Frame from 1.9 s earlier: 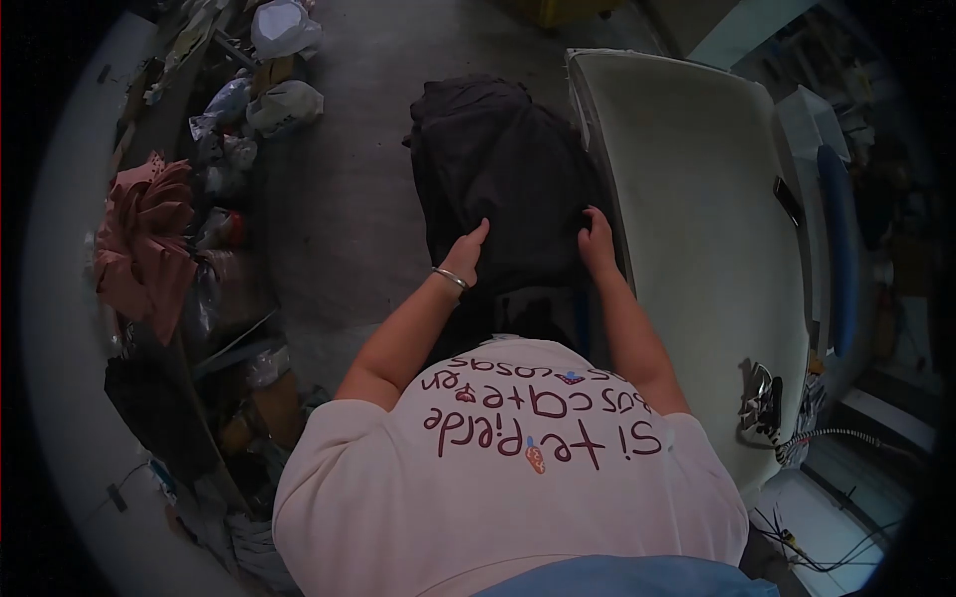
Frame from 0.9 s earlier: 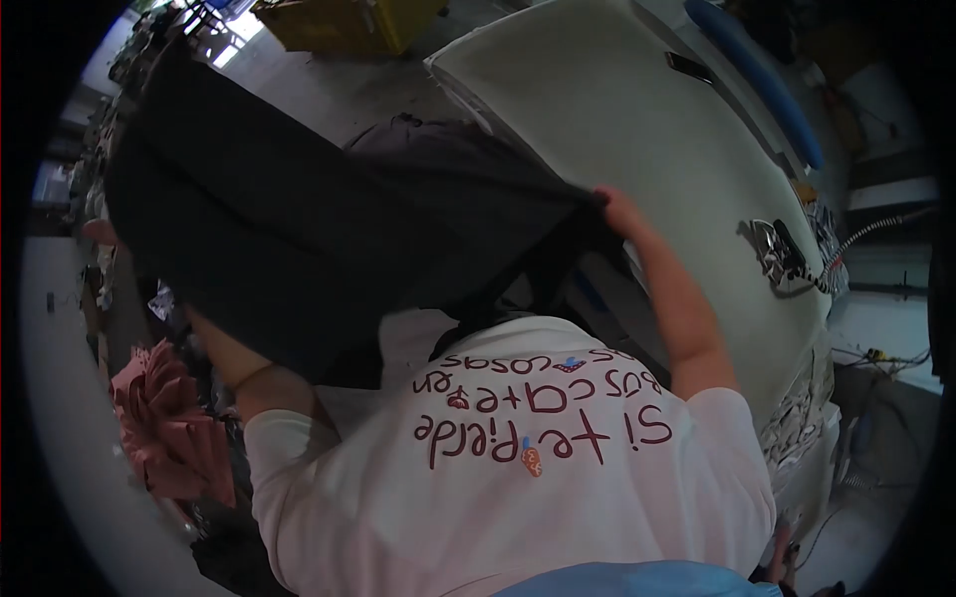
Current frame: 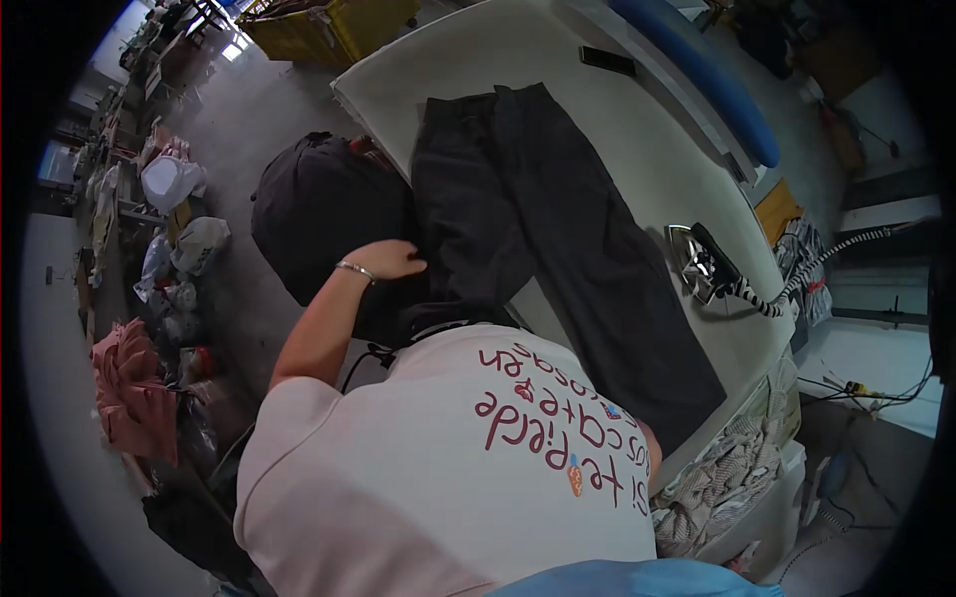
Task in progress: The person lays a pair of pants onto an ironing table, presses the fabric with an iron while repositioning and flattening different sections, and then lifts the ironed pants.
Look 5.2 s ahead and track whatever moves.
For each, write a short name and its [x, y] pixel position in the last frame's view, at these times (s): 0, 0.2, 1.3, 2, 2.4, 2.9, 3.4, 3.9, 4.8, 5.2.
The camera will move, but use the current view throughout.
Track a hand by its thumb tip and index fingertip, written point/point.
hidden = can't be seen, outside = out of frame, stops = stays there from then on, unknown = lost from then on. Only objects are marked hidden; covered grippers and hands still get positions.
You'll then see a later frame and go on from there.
dark gray pants: [545, 231] [556, 227] [557, 208] [630, 302] [633, 319] [631, 320] [627, 294] [569, 240] [622, 286] [638, 340]
left hand: [423, 263]/[412, 254] [484, 173]/[482, 170] [544, 102]/[549, 99] [536, 86]/[536, 81] [531, 90]/[531, 86] [522, 97]/[511, 90] [402, 76]/[387, 75] [549, 118]/[552, 111] [621, 253]/[638, 249] [692, 368]/[706, 370]
right hand: [616, 428]/[627, 428] [613, 368]/[622, 369] [611, 353]/[620, 365] [702, 422]/[712, 423] [702, 426]/[710, 422] [704, 421]/[710, 415] [708, 474]/[703, 469] [708, 397]/[709, 402] [693, 418]/[688, 429] [648, 463]/[642, 467]

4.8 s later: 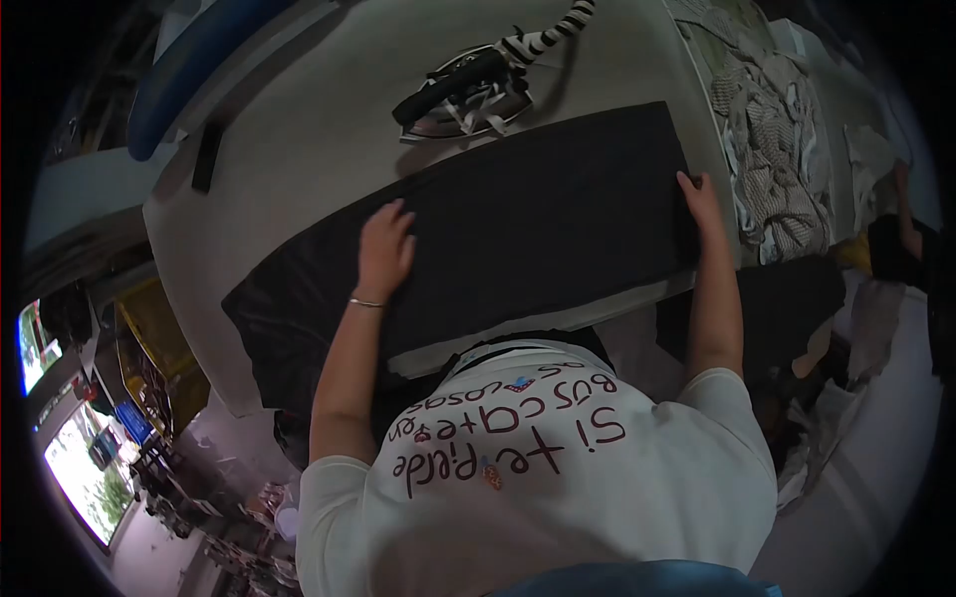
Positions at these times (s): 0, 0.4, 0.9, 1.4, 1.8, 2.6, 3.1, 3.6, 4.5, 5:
dark gray pants: [448, 261] [506, 247] [550, 227] [553, 234] [503, 245] [385, 282] [356, 294] [346, 298] [292, 351] [348, 306]
steam iron with striped cord: [465, 97] [465, 97] [465, 97] [465, 97] [465, 97] [452, 97] [479, 232] [443, 186] [258, 288] [289, 249]
left hand: [411, 239]/[410, 214] [611, 156]/[624, 136] [678, 110]/[664, 102] [655, 115]/[640, 107] [517, 154]/[509, 150] [360, 191]/[348, 203] [320, 230]/[309, 227] [271, 230]/[274, 239] [229, 311]/[243, 314] [239, 327]/[252, 328]
right hand: [679, 173]/[691, 178] [698, 257]/[698, 262] [708, 265]/[707, 264] [703, 258]/[711, 256] [716, 213]/[721, 205] [456, 84]/[450, 72] [487, 246]/[469, 198] [438, 190]/[426, 155] [238, 290]/[242, 279] [272, 287]/[272, 270]

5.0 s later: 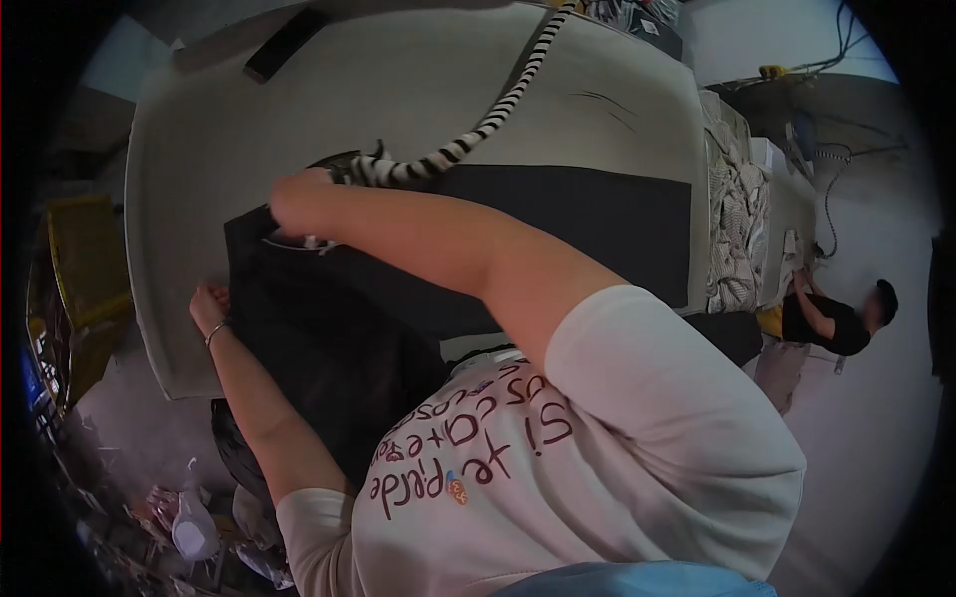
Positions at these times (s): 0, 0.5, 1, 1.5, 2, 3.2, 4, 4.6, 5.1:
dark gray pants: [411, 291] [411, 291] [489, 251] [488, 254] [488, 254] [488, 254] [445, 244] [434, 239] [426, 230]
steam iron with striped cord: [321, 201] [559, 218] [583, 233] [567, 218] [563, 176] [638, 255] [630, 257] stops
left hand: [203, 280]/[217, 286] [215, 222]/[207, 219] [544, 174]/[537, 167] [586, 151]/[562, 148] [471, 163]/[460, 144] [523, 342]/[537, 315] [504, 333]/[505, 323] [503, 334]/[504, 326] [510, 340]/[509, 335]
right hand: [292, 234]/[294, 216] [569, 219]/[579, 195] [600, 249]/[596, 212] [576, 229]/[582, 198] [574, 176]/[576, 164] [657, 253]/[660, 240] [648, 257]/[652, 241] stops

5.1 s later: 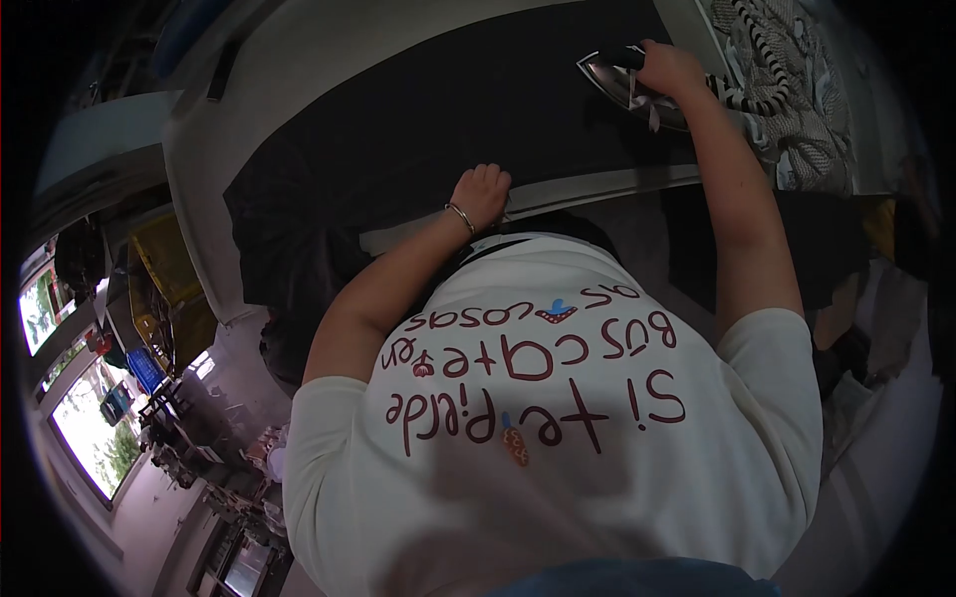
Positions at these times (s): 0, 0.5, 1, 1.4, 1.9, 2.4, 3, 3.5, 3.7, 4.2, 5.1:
dark gray pants: [433, 119] [430, 120] [439, 124] [428, 130] [428, 130] [415, 153] [405, 149] [406, 133] [407, 134] [386, 165] [369, 207]
steam iron with striped cord: [633, 82] [630, 80] [627, 87] [596, 147] [507, 149] [415, 108] [402, 178] [359, 221] [370, 245] [457, 60] [254, 230]
left hand: [501, 191]/[499, 185] [562, 177]/[565, 165] [611, 172]/[611, 162] [483, 192]/[481, 187] [387, 222]/[385, 216] [335, 255]/[337, 246] [344, 254]/[343, 250] [348, 256]/[343, 253] [348, 257]/[343, 255] [253, 240]/[242, 248] [249, 235]/[250, 236]
right hand: [647, 69]/[649, 53] [642, 67]/[645, 51] [641, 77]/[640, 53] [613, 151]/[609, 131] [520, 154]/[530, 122] [424, 94]/[434, 69] [405, 180]/[431, 134] [366, 244]/[372, 216] [378, 268]/[379, 240] [461, 47]/[471, 23] [265, 219]/[265, 188]

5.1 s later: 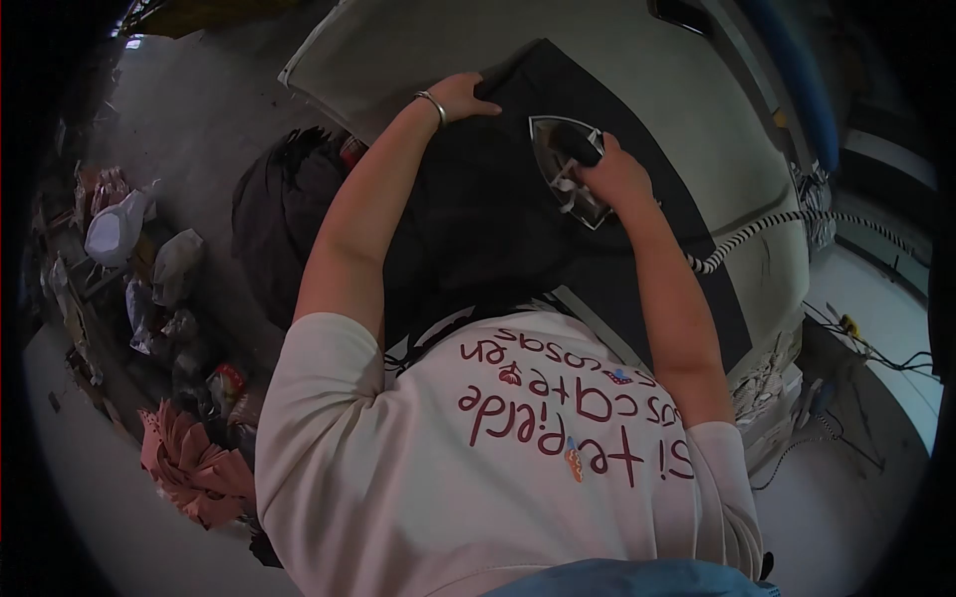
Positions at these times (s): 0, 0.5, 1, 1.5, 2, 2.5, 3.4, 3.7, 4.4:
dark gray pants: [560, 231] [550, 223] [538, 211] [550, 141] [611, 216] [634, 241] [598, 163] [636, 207] [632, 245]
steam iron with striped cord: [572, 164] [519, 125] [479, 90] [391, 139] [643, 325] [659, 405] [753, 275] stops
left hand: [499, 100]/[476, 84] [433, 112]/[412, 106] [392, 144]/[369, 139] [239, 192]/[228, 190] [584, 297]/[596, 292] [707, 284]/[698, 269] [572, 319]/[554, 310] [724, 370]/[717, 372] [450, 176]/[440, 156]
right hand: [577, 166]/[605, 146] [517, 112]/[541, 93] [476, 75]/[481, 56] [380, 155]/[374, 119] [650, 357]/[664, 325] [669, 419]/[678, 405] [642, 327]/[648, 314] [632, 339]/[626, 323] [695, 401]/[696, 400]

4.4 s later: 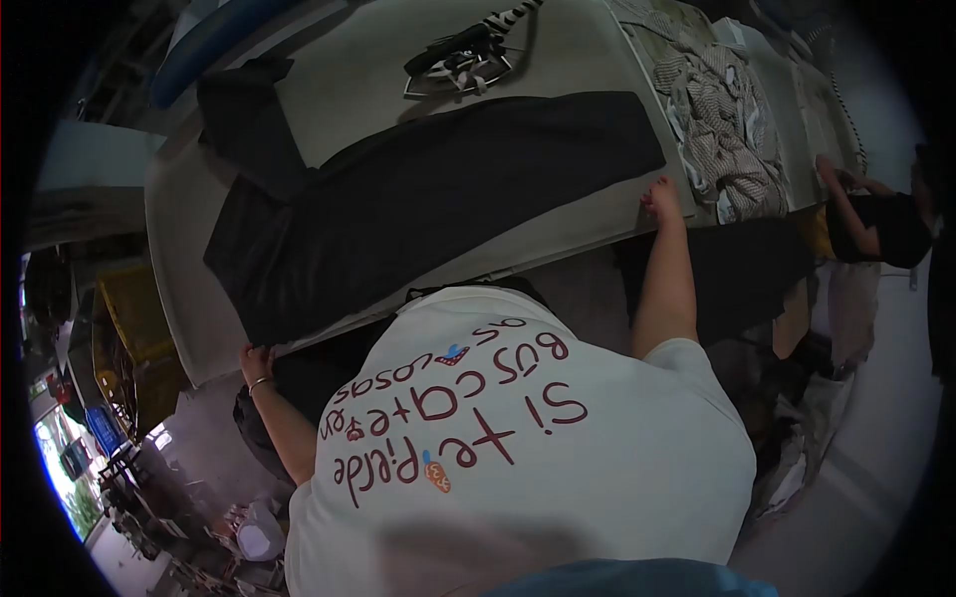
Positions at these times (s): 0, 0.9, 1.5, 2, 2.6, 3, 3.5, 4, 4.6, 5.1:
dark gray pants: [418, 194] [388, 216] [378, 236] [288, 107] [385, 224] [417, 213] [404, 219] [413, 199] [393, 205] [372, 218]
left hand: [259, 344]/[251, 341] [243, 307]/[228, 313] [199, 263]/[194, 269] [95, 274]/[95, 268] [231, 285]/[214, 281] [322, 153]/[321, 150] [299, 175]/[285, 172] [413, 196]/[414, 181] [468, 248]/[466, 239] [301, 305]/[302, 295]
right hand: [651, 181]/[658, 176] [657, 156]/[665, 162] [674, 177]/[674, 182] [763, 71]/[754, 66] [661, 190]/[662, 190] [603, 78]/[609, 85] [601, 76]/[605, 80] [611, 109]/[626, 118] [619, 184]/[629, 180] [477, 244]/[468, 237]

